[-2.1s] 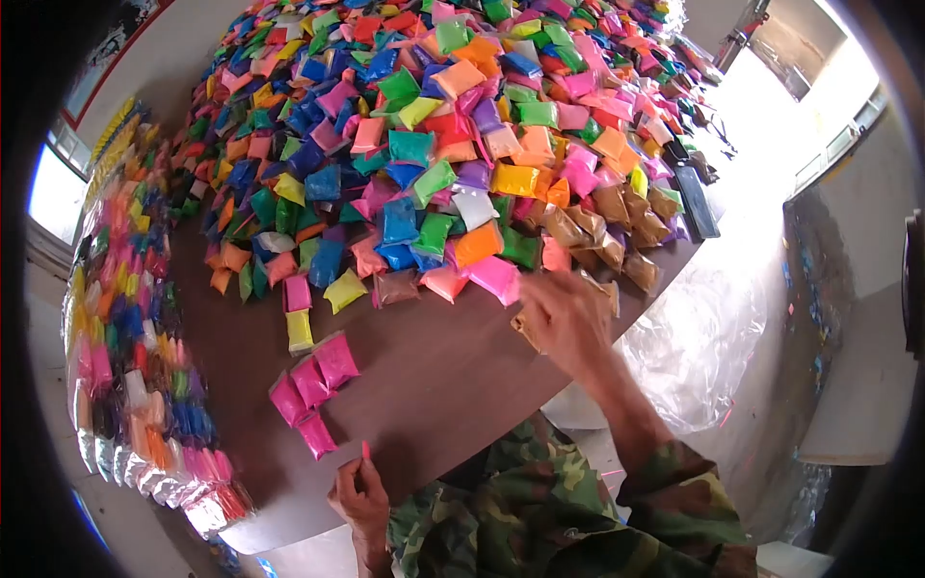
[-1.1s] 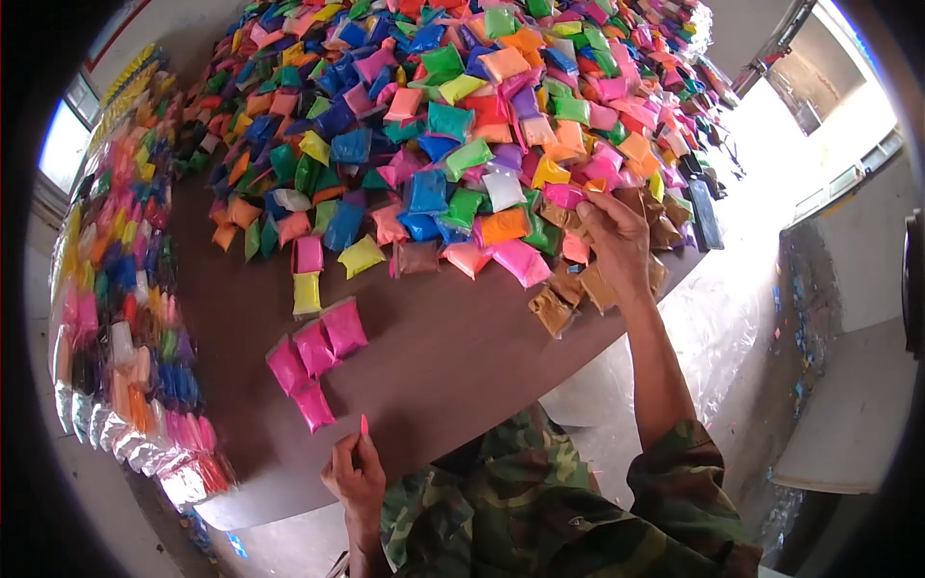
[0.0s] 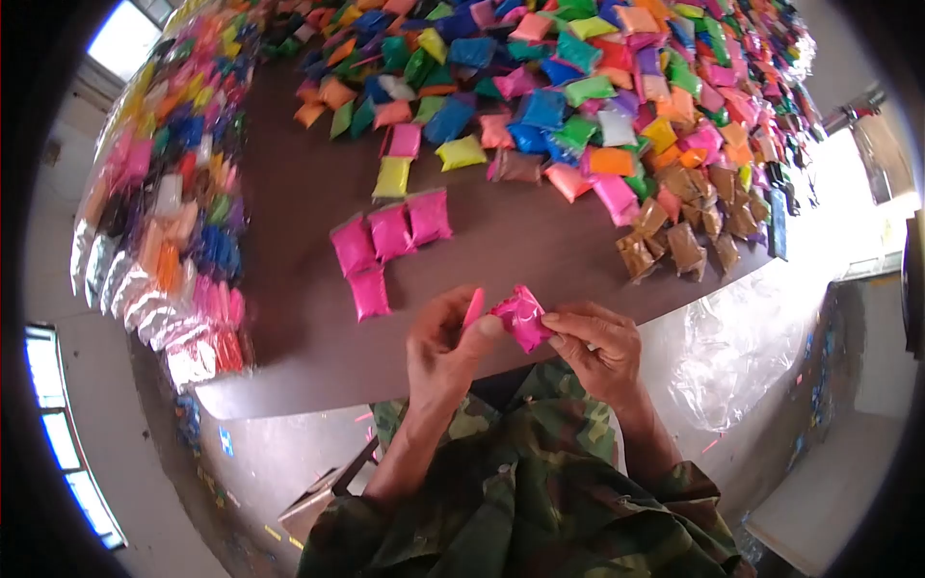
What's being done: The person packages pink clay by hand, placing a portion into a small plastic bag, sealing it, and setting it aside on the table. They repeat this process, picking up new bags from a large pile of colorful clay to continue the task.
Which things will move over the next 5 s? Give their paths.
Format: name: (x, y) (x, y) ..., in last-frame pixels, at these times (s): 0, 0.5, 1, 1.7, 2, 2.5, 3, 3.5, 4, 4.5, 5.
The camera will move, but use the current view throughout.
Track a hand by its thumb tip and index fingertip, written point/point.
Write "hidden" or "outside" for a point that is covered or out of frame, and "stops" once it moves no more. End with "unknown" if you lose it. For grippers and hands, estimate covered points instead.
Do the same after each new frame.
small bag of pink clay: (523, 318) (498, 355) (459, 394) (388, 425) (370, 436) (360, 436) (353, 434) (361, 443) (349, 433) (353, 429) (359, 435)
small pink plastic tool: (473, 308) (451, 341) (431, 371) (345, 415) (336, 427) (335, 445) (325, 448) (333, 445) (332, 441) (334, 440) (341, 438)
left hand: (482, 311)/(485, 301) (470, 350)/(478, 350) (427, 380)/(434, 394) (347, 418)/(365, 425) (346, 425)/(352, 434) (339, 442)/(353, 439) (331, 445)/(342, 442) (348, 439)/(352, 440) (351, 439)/(350, 431) (351, 440)/(352, 429) (358, 439)/(358, 431)
right hand: (549, 335)/(545, 318) (482, 374)/(485, 347) (461, 394)/(446, 377) (383, 430)/(384, 422) (362, 451)/(365, 439) (346, 444)/(348, 429) (358, 441)/(359, 429) stops

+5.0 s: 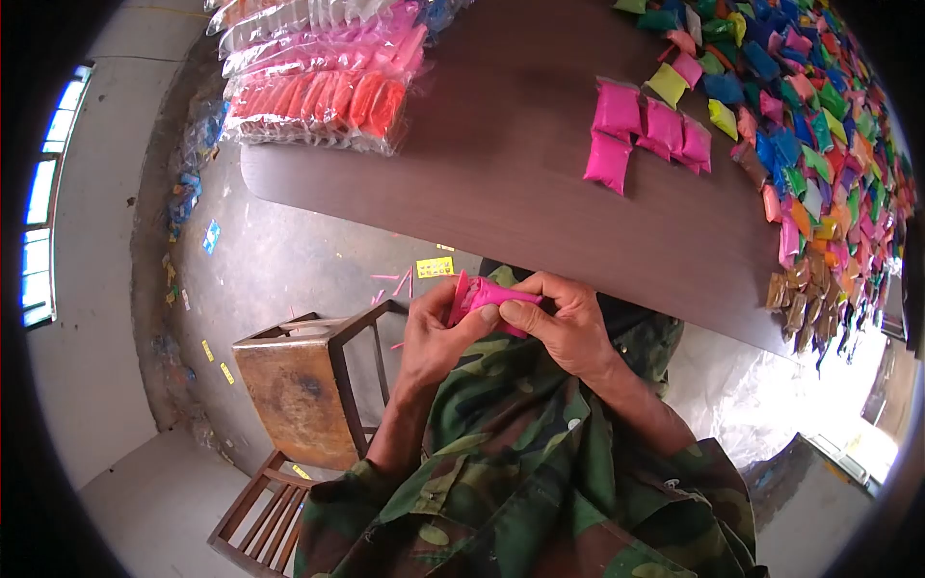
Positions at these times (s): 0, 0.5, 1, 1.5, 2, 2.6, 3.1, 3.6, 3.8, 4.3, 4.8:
small bag of pink clay: (500, 303) (522, 303) (639, 262) (652, 256) (643, 264) (635, 270) (633, 270) (634, 270) (633, 270) (634, 270) (656, 270)
small pink plastic tool: (460, 296) (465, 277) (526, 247) (601, 261) (603, 280) (592, 292) (597, 293) (597, 289) (598, 288) (602, 289) (615, 288)
left hand: (490, 308)/(490, 298) (496, 280)/(501, 289) (555, 245)/(544, 244) (591, 267)/(593, 258) (593, 288)/(589, 281) (582, 300)/(580, 294) (586, 297)/(585, 293) (585, 294)/(584, 288) (586, 294)/(585, 288) (589, 295)/(588, 289) (607, 300)/(601, 288)
right hand: (503, 308)/(504, 306) (520, 302)/(519, 297) (643, 264)/(648, 243) (636, 272)/(646, 250) (628, 284)/(633, 260) (618, 299)/(626, 267) (617, 299)/(625, 268) (616, 298)/(625, 268) (616, 298)/(626, 269) (616, 297)/(626, 267) (638, 290)/(663, 250)

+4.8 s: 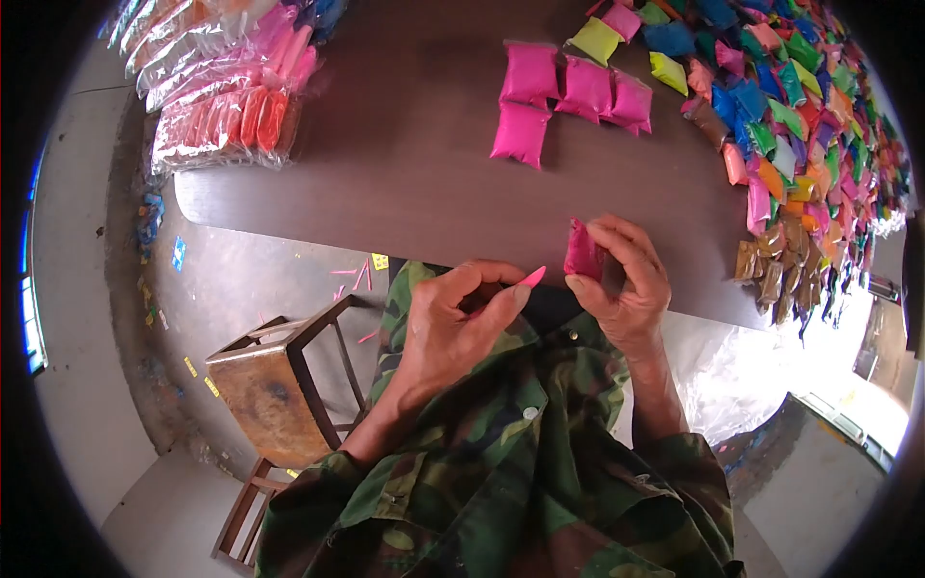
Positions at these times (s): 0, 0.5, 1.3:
small bag of pink clay: (584, 253) (563, 272) (577, 292)
left hand: (521, 294)/(517, 280) (541, 287)/(548, 281) (546, 286)/(553, 282)
right hand: (565, 278)/(590, 230) (549, 314)/(568, 243) (553, 314)/(575, 255)

